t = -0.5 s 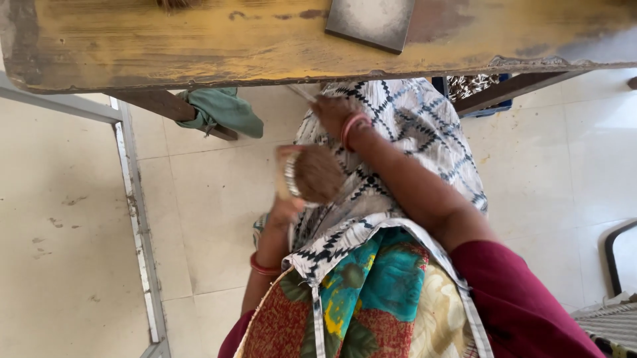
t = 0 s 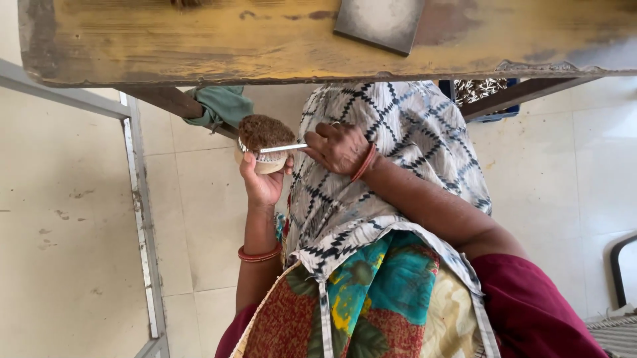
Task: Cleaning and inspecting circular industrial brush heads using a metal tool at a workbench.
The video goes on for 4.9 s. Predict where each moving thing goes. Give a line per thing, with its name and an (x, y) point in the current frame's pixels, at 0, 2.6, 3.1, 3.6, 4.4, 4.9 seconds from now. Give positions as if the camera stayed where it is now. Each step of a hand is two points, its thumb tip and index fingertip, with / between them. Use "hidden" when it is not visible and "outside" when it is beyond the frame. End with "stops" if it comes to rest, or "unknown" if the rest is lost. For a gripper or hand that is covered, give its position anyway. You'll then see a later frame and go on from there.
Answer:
round brush head with brown bristles: (265, 142) hidden hidden (282, 114) (252, 137) (258, 138)
metal comb tool: (285, 148) (413, 114) (419, 120) (425, 111) (274, 117) (270, 145)
right hand: (305, 149)/(315, 140) (397, 130)/(400, 126) (402, 135)/(398, 140) (416, 129)/(406, 142) (303, 134)/(291, 107) (303, 145)/(280, 126)

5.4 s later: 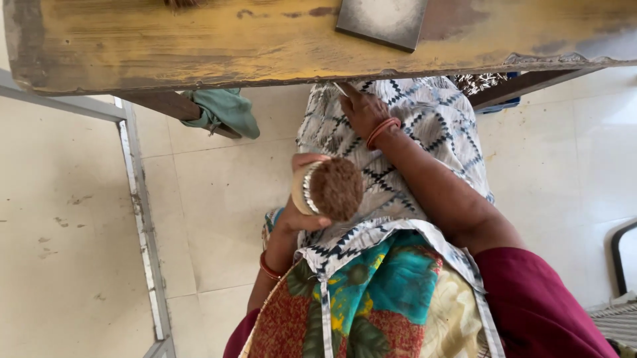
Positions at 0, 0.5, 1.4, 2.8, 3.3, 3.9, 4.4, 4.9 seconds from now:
round brush head with brown bristles: (327, 189) (260, 149) (268, 146) (261, 148) (259, 153) (252, 147) (261, 150) (262, 152)
metal comb tool: (340, 89) (275, 161) (303, 115) (288, 155) (277, 145) (296, 122) (281, 148) (281, 147)
left hand: (327, 216)/(317, 155) (259, 169)/(264, 144) (262, 163)/(280, 142) (249, 163)/(270, 144) (260, 169)/(256, 142) (235, 161)/(261, 142) (258, 163)/(256, 138) (262, 169)/(255, 139)
right hand: (339, 105)/(334, 88) (306, 159)/(284, 141) (317, 133)/(310, 107) (314, 154)/(304, 132) (296, 154)/(300, 141) (314, 136)/(319, 129) (297, 154)/(303, 139) (298, 155)/(305, 143)

